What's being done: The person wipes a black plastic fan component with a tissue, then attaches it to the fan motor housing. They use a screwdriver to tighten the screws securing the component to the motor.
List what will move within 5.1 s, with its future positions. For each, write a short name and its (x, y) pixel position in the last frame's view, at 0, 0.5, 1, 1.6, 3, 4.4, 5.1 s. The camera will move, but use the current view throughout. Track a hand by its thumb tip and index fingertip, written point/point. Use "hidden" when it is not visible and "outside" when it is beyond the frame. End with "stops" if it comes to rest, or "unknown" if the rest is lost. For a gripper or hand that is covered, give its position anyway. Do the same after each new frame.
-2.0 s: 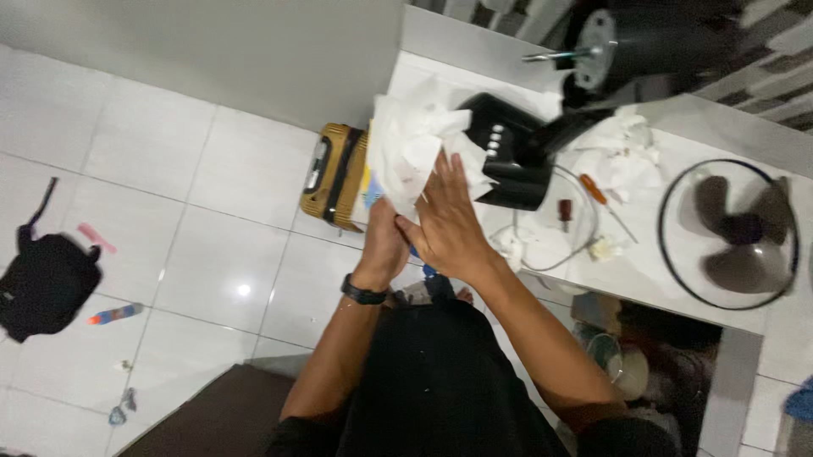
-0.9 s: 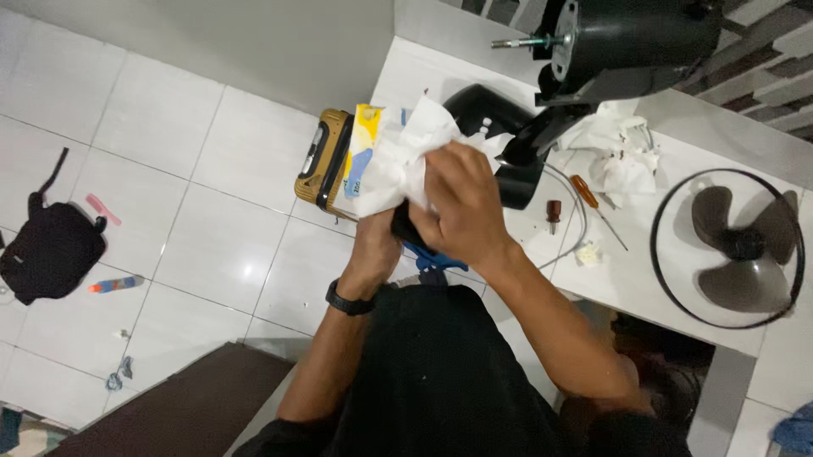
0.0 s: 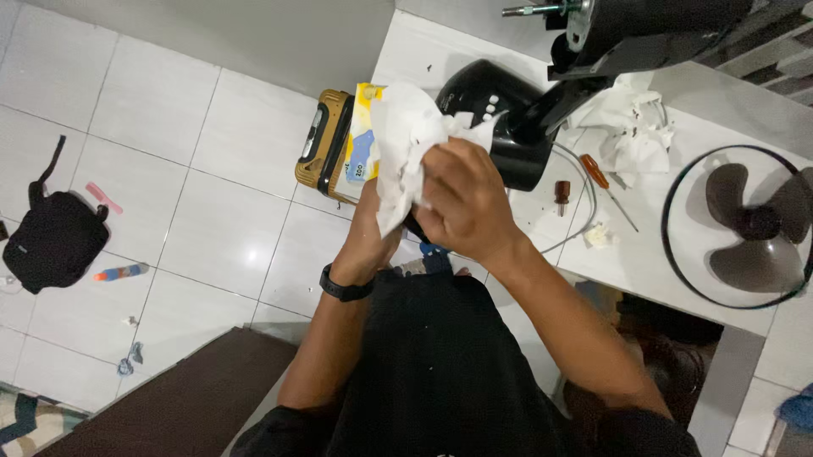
round black plastic fan motor cover: (414, 218) (414, 212) (376, 155) (403, 154) hidden hidden hidden
white tissue: (412, 146) (433, 124) (413, 136) (442, 126) (435, 164) (475, 124) (457, 138)
left hand: (401, 181)/(421, 159) (397, 180)/(420, 179) (383, 181)/(373, 139) (389, 188)/(395, 141) (417, 183)/(442, 155) (414, 174)/(416, 166) (447, 146)/(476, 147)
right hand: (418, 194)/(417, 179) (435, 169)/(424, 151) (405, 205)/(419, 191) (447, 147)/(450, 115) (444, 211)/(446, 159) (467, 152)/(470, 137) (522, 171)/(487, 143)

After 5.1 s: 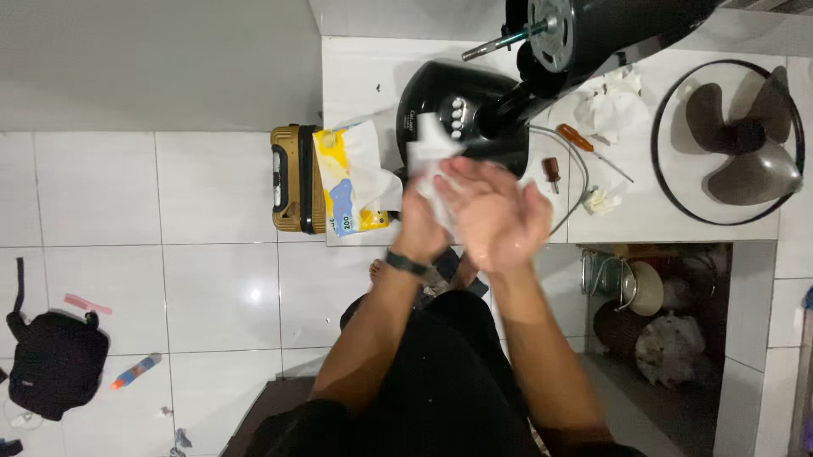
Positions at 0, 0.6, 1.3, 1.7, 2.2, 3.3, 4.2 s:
white tissue: (434, 165) (529, 183) hidden hidden hidden hidden hidden
white tissue: (373, 182) (373, 182) (373, 182) (373, 182) (437, 123) (472, 158) (493, 167)
left hand: (422, 166)/(452, 157) (508, 165)/(539, 162) (577, 138)/(579, 143) (430, 157)/(381, 151) (384, 182)/(350, 151) (392, 237)/(372, 209) (403, 242)/(398, 242)
right hand: (518, 193)/(473, 175) (527, 198)/(529, 168) (635, 30)/outside (484, 159)/(468, 151) (490, 97)/(481, 104) (513, 133)/(505, 138) (518, 190)/(512, 171)

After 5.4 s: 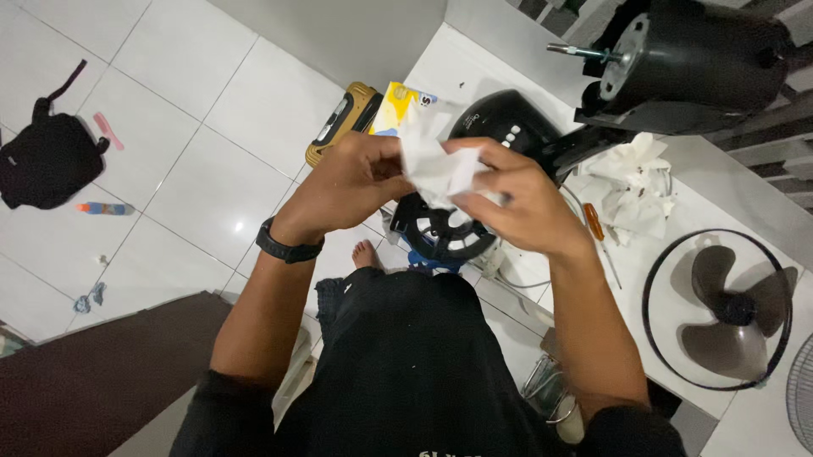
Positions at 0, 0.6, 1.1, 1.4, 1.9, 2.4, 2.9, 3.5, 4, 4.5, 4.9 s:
round black plastic fan motor cover: (445, 216) (454, 206) (466, 197) (469, 187) (455, 182) (444, 157) (435, 174) (411, 122) (416, 117) (436, 116) (443, 103)
white tissue: (440, 165) (468, 150) (499, 131) (537, 109) (573, 78) (546, 68) (474, 121) (474, 108) (457, 123) (508, 116) (466, 145)
left hand: (417, 183)/(427, 164) (429, 169)/(441, 152) (428, 182)/(435, 158) (425, 187)/(437, 159) (409, 200)/(420, 171) (411, 199)/(408, 160) (417, 202)/(409, 120) (410, 171)/(383, 100) (428, 174)/(406, 102) (431, 164)/(407, 95) (433, 164)/(408, 95)
right hand: (460, 201)/(457, 195) (475, 168)/(470, 159) (492, 145)/(486, 148) (533, 113)/(519, 117) (578, 91)/(554, 107) (544, 89)/(532, 77) (459, 144)/(469, 107) (466, 154)/(481, 131) (427, 151)/(449, 118) (489, 133)/(502, 125) (448, 168)/(465, 148)

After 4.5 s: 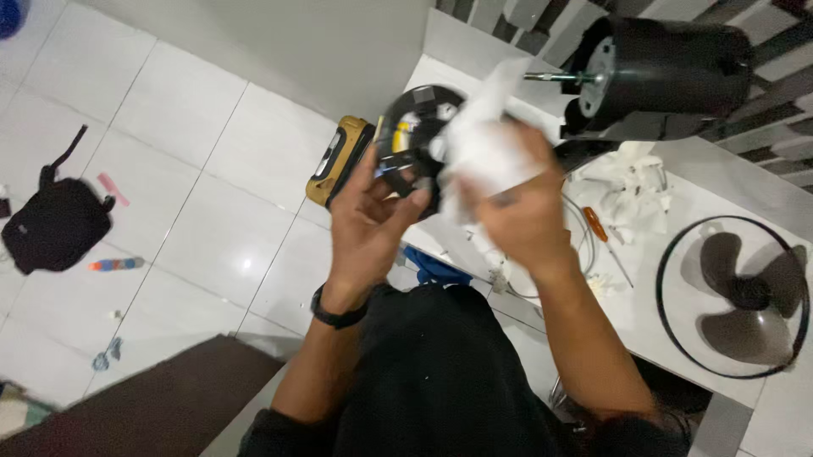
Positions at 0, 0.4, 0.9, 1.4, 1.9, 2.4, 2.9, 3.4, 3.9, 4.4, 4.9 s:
round black plastic fan motor cover: (422, 145) (427, 131) (421, 130) (405, 149) (418, 188) (401, 214) (408, 209) (413, 179) (408, 202) (417, 199) (431, 189)
white tissue: (485, 142) (448, 175) (481, 139) (469, 169) (497, 160) (397, 189) (412, 189) (372, 212) (414, 166) (461, 155) (477, 142)
left hand: (421, 191)/(391, 131) (423, 190)/(392, 130) (420, 185)/(392, 131) (411, 181)/(353, 128) (389, 189)/(423, 151) (369, 178)/(419, 175) (375, 174)/(427, 171) (360, 163)/(414, 160) (380, 173)/(419, 166) (371, 173)/(420, 144) (388, 173)/(437, 130)
right hand: (472, 157)/(483, 147) (437, 193)/(451, 173) (470, 128)/(484, 116) (446, 167)/(462, 146) (473, 166)/(479, 146) (403, 186)/(398, 173) (402, 176)/(402, 174) (382, 249)/(377, 236) (428, 170)/(415, 149) (462, 167)/(460, 142) (468, 175)/(462, 142)

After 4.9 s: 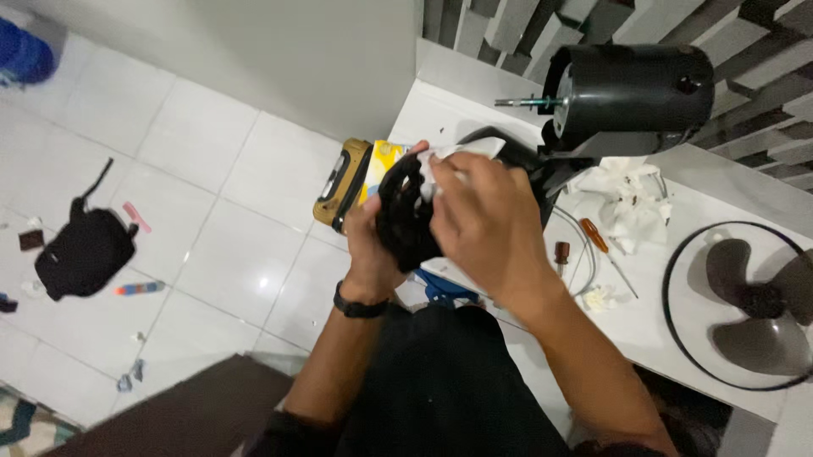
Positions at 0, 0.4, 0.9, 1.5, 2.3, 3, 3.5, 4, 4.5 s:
round black plastic fan motor cover: (413, 209) (405, 200) (395, 199) (397, 202) (404, 221) (397, 168) (369, 176) (395, 185) (413, 198)
white tissue: (451, 163) (463, 176) (440, 163) (421, 189) (421, 199) (412, 218) (419, 212) (449, 202) (473, 180)
left hand: (368, 196)/(419, 152) (341, 184)/(403, 132) (338, 188)/(390, 140) (360, 192)/(405, 138) (386, 168)/(449, 161) (331, 163)/(391, 106) (309, 187)/(362, 114) (336, 173)/(395, 129) (367, 235)/(402, 142)
right hand: (445, 195)/(435, 164) (477, 193)/(463, 177) (449, 185)/(436, 160) (425, 201)/(412, 188) (427, 237)/(413, 237) (418, 251)/(406, 246) (424, 227)/(413, 221) (451, 217)/(447, 202) (458, 176)/(469, 175)

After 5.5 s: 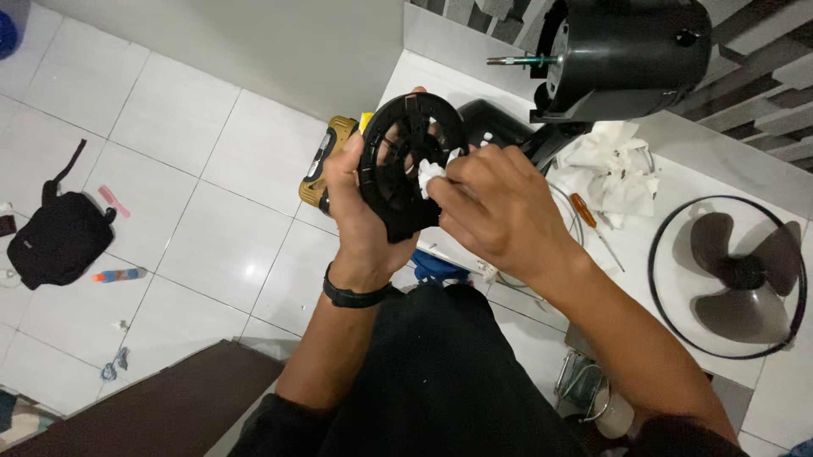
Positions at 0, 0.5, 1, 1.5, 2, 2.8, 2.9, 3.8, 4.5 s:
round black plastic fan motor cover: (412, 164) (413, 166) (415, 169) (405, 172) (413, 179) (425, 178) (433, 173) (416, 183) (385, 157)
white tissue: (434, 174) (438, 178) (439, 186) (506, 189) (440, 170) (437, 168) (414, 175) (450, 140) (426, 221)
left hand: (347, 138)/(412, 101) (350, 142)/(417, 109) (361, 143)/(423, 114) (333, 151)/(417, 103) (348, 155)/(424, 121) (366, 163)/(430, 112) (372, 148)/(441, 117) (357, 155)/(426, 113) (322, 159)/(367, 87)
right hand: (444, 206)/(434, 188) (453, 201)/(436, 175) (448, 210)/(432, 193) (506, 174)/(499, 168) (448, 195)/(438, 173) (437, 187)/(449, 186) (418, 211)/(419, 209) (460, 155)/(458, 144) (415, 226)/(408, 216)

